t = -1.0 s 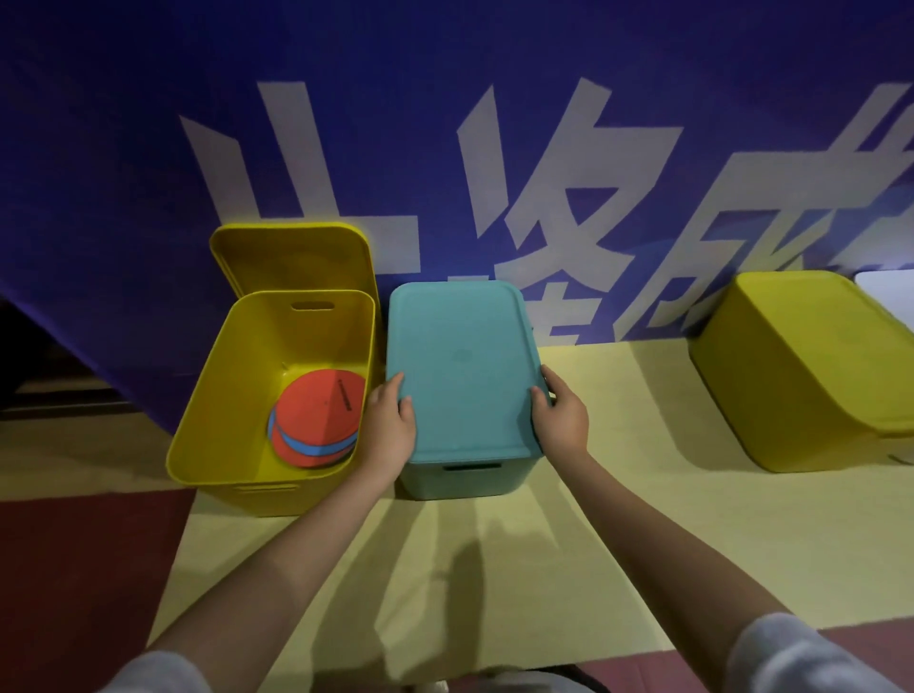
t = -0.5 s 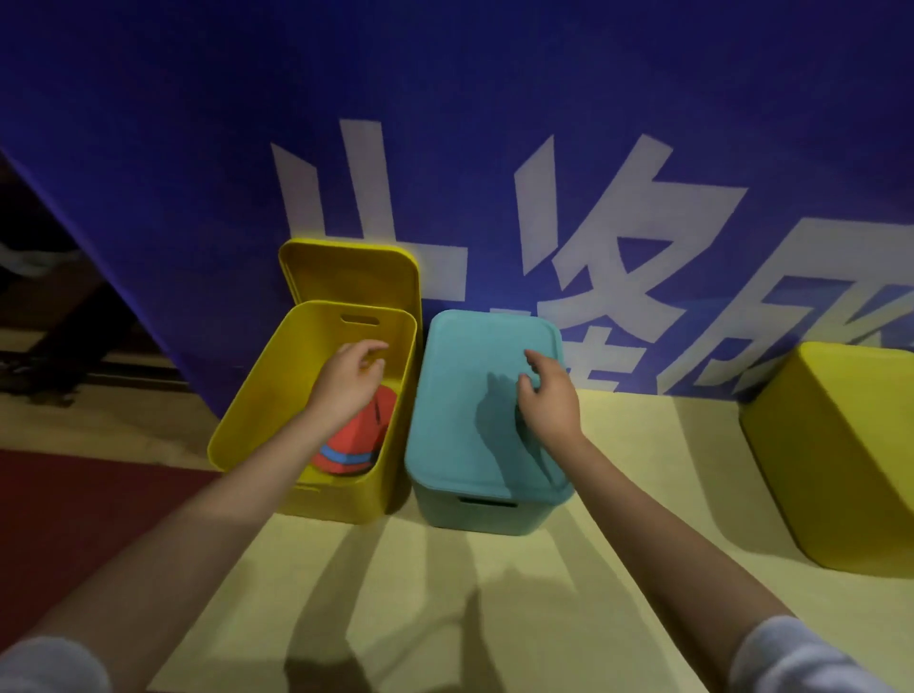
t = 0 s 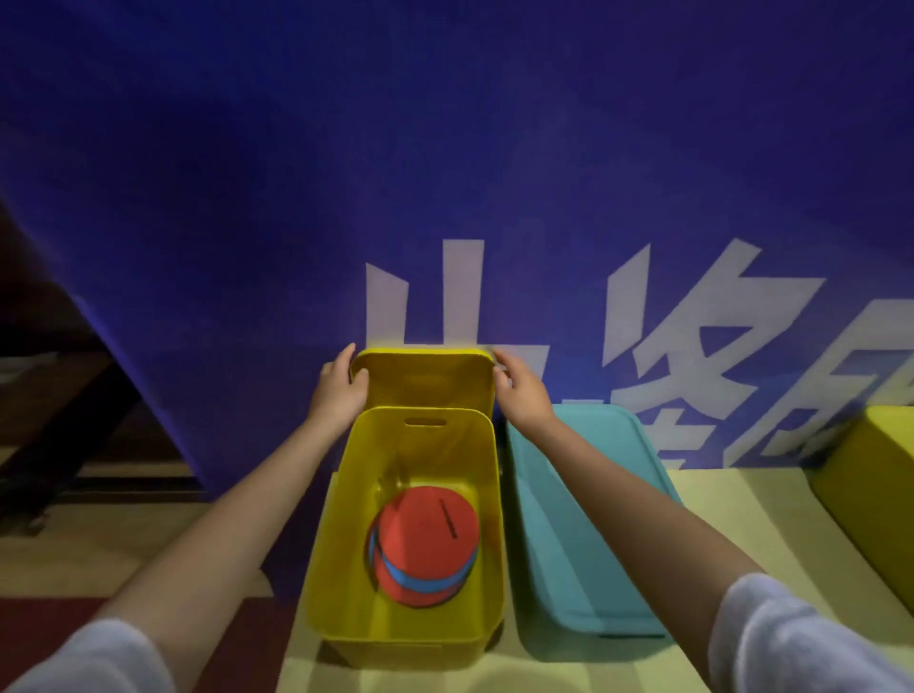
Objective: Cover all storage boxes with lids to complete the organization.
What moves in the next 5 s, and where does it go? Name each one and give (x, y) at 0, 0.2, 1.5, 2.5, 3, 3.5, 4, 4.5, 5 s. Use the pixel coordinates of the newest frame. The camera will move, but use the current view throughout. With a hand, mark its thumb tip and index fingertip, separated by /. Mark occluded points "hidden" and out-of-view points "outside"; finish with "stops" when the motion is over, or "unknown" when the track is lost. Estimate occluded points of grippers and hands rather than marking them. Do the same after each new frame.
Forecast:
yellow plastic box lid: (426, 381) (419, 380) (403, 383) (406, 526) (407, 522) (414, 518) stops
left hand: (363, 368)/(352, 346) (357, 367)/(361, 352) (305, 314)/(314, 320) (325, 555)/(326, 515) (322, 576)/(334, 534) (353, 461)/(351, 430) (362, 420)/(371, 408) (356, 456)/(354, 443) (341, 488)/(340, 466)
right hand: (494, 364)/(489, 349) (488, 360)/(482, 352) (507, 329)/(493, 343) (464, 584)/(480, 539) (462, 599)/(472, 555) (451, 479)/(473, 446) (456, 442)/(473, 417) (466, 452)/(484, 428) (477, 492)/(487, 472)

